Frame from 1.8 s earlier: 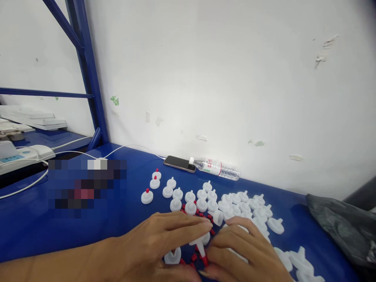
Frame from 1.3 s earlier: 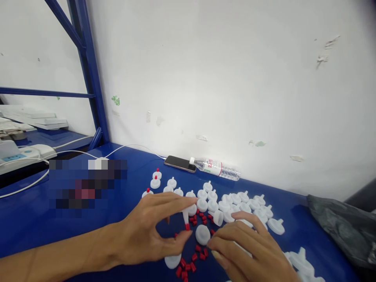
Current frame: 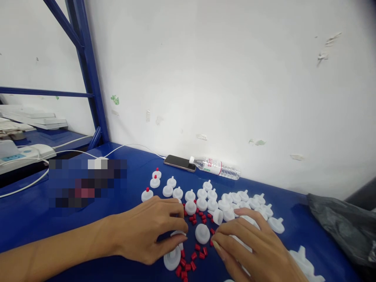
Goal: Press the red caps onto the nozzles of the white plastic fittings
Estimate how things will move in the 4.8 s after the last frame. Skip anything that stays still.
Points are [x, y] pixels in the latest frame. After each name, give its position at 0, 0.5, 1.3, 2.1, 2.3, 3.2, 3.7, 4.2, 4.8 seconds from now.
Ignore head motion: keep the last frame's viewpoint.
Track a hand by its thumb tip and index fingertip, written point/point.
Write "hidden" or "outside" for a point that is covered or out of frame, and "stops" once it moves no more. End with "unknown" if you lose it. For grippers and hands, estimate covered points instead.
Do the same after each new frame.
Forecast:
white plastic nozzle fitting: [178, 237] [179, 231] [174, 203] [155, 209] stops
white plastic nozzle fitting: [202, 233] [202, 233] [202, 233] [202, 233] [202, 233] [203, 236] [204, 237] [211, 227] [215, 241]
small red cap: [183, 253] [180, 245] [172, 207] [155, 204] stops
left hand: [181, 237]/[187, 238] [180, 227]/[190, 232] [171, 199]/[181, 205] [161, 199]/[167, 208] [173, 204]/[172, 212] [179, 230]/[187, 227] [179, 238]/[182, 238] [181, 224]/[193, 224] [185, 234]/[200, 233]
right hand: [224, 236]/[215, 244] [224, 236]/[215, 243] [224, 235]/[215, 242] [224, 237]/[214, 244] [223, 236]/[213, 243] [217, 238]/[204, 232] [216, 237]/[203, 227] [223, 234]/[216, 234] [215, 253]/[206, 226]

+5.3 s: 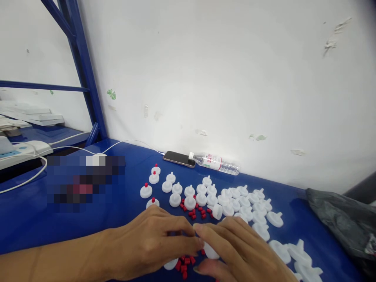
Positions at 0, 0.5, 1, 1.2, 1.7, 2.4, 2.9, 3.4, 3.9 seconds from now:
white plastic nozzle fitting: [210, 248] [203, 247] [199, 255] [190, 219] [183, 211] [182, 207] hidden hidden hidden
small red cap: hidden [195, 250] [190, 242] [188, 239] [183, 227] [182, 220] hidden hidden hidden
left hand: [186, 247]/[202, 251] [192, 257]/[198, 241] outside/[201, 248] [198, 260]/[198, 222] [192, 239]/[189, 210] [187, 228]/[192, 204] [182, 218]/[182, 222] [174, 214]/[173, 216] [162, 195]/[161, 199]
right hand: [204, 262]/[196, 227] [217, 268]/[197, 238] unknown

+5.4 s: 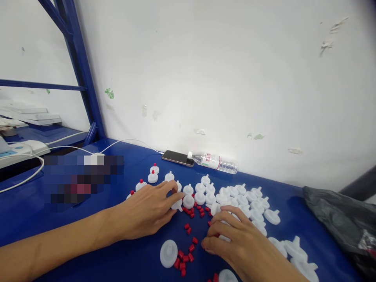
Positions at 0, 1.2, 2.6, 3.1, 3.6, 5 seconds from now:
white plastic nozzle fitting: [177, 204] [187, 229] [186, 261] [210, 266] [212, 256] [209, 256]
white plastic nozzle fitting: [169, 253] [169, 253] [169, 253] [169, 253] [168, 255] [166, 243]
left hand: [172, 207]/[183, 200] [190, 251]/[196, 220] [195, 247]/[204, 225] [186, 231]/[196, 235] [173, 274]/[185, 262] [174, 251]/[181, 248]
right hand: [209, 242]/[204, 247] [219, 233]/[209, 244] [210, 254]/[197, 246] [208, 248]/[208, 244] [207, 254]/[207, 250] [207, 256]/[206, 253]

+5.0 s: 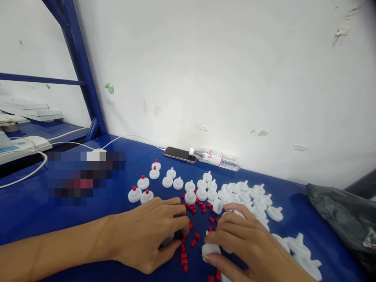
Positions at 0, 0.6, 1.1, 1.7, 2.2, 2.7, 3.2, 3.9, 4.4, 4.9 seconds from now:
white plastic nozzle fitting: [211, 252] [207, 252] [206, 252] [203, 250] [202, 252] [205, 238] [201, 236] [201, 241] [201, 248] [200, 247]
small red cap: hidden [185, 235] [189, 223] [192, 228] [193, 229] [201, 220] [202, 220] [202, 228] [202, 234] [203, 232]
left hand: [176, 246]/[183, 243] [178, 242]/[184, 239] [184, 227]/[189, 223] [189, 230]/[193, 230] [185, 228]/[199, 231] [194, 249]/[207, 216] [193, 241]/[206, 215] [186, 241]/[212, 225] [190, 245]/[213, 226] [189, 246]/[211, 226]
right hand: [209, 252]/[208, 249] [208, 262]/[206, 251] [209, 255]/[206, 251] [206, 255]/[206, 252] [206, 256]/[207, 252] [215, 244]/[208, 240] [218, 252]/[203, 240] [211, 245]/[204, 208] [211, 248]/[204, 218] [213, 246]/[201, 217]

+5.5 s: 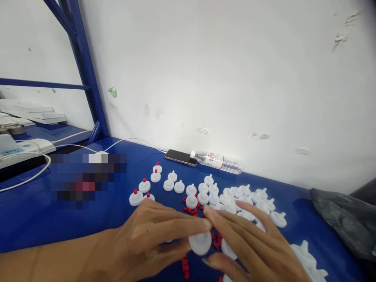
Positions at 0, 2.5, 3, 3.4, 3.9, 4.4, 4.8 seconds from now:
right hand: [218, 250]/[209, 219] [273, 185]/[265, 179] [272, 188]/[264, 181] unknown

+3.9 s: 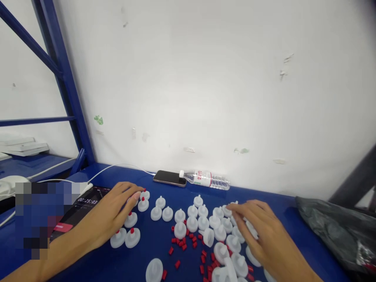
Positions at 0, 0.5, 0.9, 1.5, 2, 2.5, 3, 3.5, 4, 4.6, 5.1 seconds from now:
white plastic nozzle fitting: [154, 271] [154, 271] [154, 271] [154, 271] [155, 263] [157, 258] [154, 255] [156, 250] [158, 243] [177, 236] [175, 251]
small red cap: hidden hidden hidden hidden hidden [200, 267] hidden hidden hidden [191, 237] [185, 250]
left hand: [138, 195]/[146, 191] [142, 216]/[154, 211] [144, 252]/[158, 238] [144, 276]/[164, 265] [148, 267]/[167, 258] [146, 261]/[170, 248] [146, 258]/[165, 248] [148, 251]/[169, 236] [153, 246]/[168, 231] [174, 247]/[184, 223] [175, 263]/[184, 236]
right hand: [237, 217]/[228, 206] [220, 242]/[211, 240] [206, 257]/[203, 264] [201, 276]/[202, 274] [201, 274]/[202, 280] [198, 274]/[196, 268] [196, 268]/[200, 276] [210, 258]/[193, 259] [210, 257]/[194, 258] [194, 234]/[187, 239] [188, 251]/[182, 245]

